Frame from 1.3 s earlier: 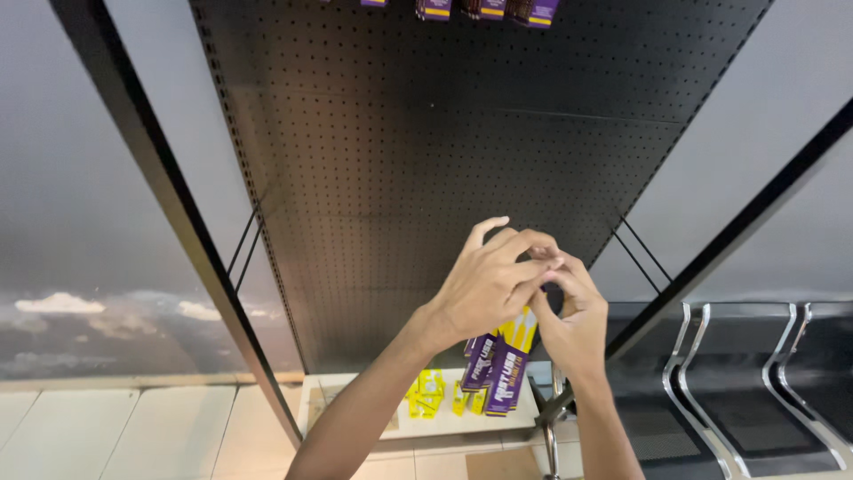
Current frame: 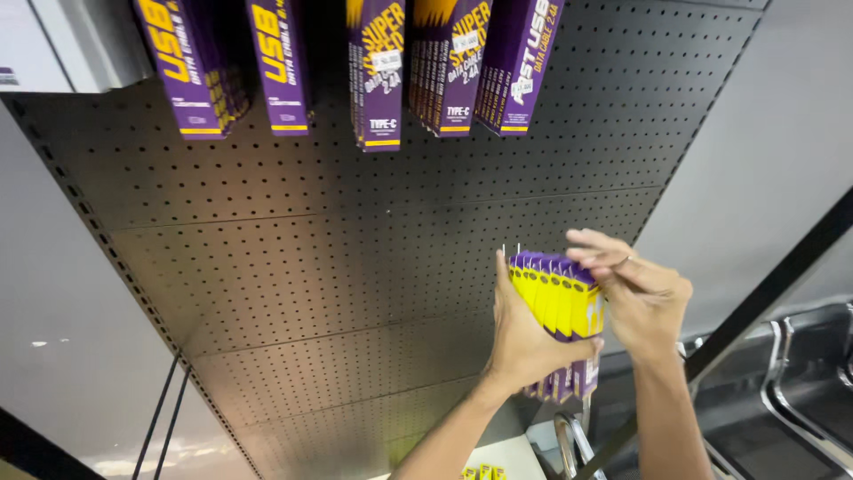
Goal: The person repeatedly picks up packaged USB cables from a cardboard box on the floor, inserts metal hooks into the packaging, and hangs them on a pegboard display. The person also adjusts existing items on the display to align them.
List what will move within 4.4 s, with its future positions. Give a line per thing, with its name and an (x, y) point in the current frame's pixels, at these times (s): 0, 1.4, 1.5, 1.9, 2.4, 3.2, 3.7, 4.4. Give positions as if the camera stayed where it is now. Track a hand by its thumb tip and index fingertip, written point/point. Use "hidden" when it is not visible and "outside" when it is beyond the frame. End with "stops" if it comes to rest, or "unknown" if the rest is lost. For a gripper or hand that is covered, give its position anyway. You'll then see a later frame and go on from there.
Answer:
bunch of purple and yellow Fast USB cable packs on a metal hook: (557, 324) (622, 64) (625, 55) (620, 22) (628, 9) outside outside outside
left hand: (599, 357)/(496, 255) (651, 81)/outside (657, 66)/outside (655, 22)/outside (670, 11)/outside outside outside outside
right hand: (585, 272)/(583, 274) outside outside outside outside outside outside outside

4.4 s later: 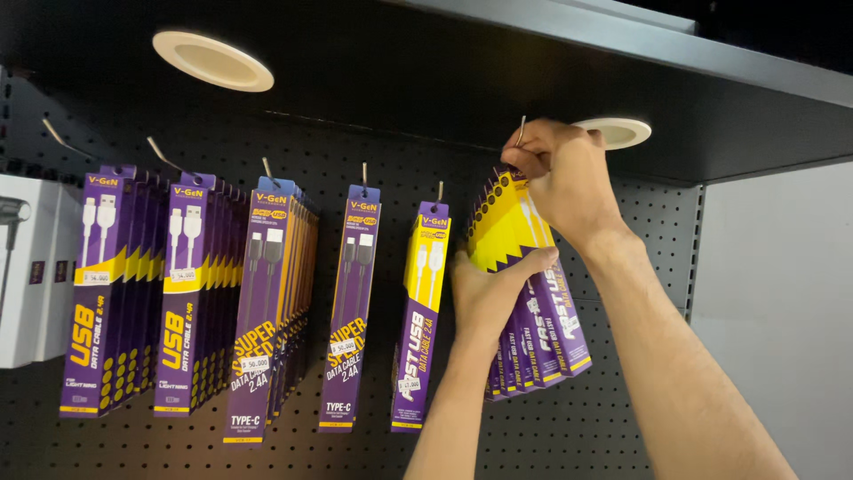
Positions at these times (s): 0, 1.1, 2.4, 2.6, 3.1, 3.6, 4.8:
bunch of purple and yellow Fast USB cable packs on a metal hook: (526, 283) (506, 281) (490, 315) stops
left hand: (564, 256)/(476, 251) (542, 288)/(456, 265) (487, 375)/(445, 332) (484, 409)/(440, 362) (377, 475)/(381, 436) (374, 418)/(376, 393) (404, 452)/(392, 423)
right hand: (506, 164)/(508, 165) (518, 179)/(510, 179) (505, 362)/(463, 344) (508, 382)/(474, 355) outside/(441, 454) (461, 425)/(447, 376) outside/(433, 456)

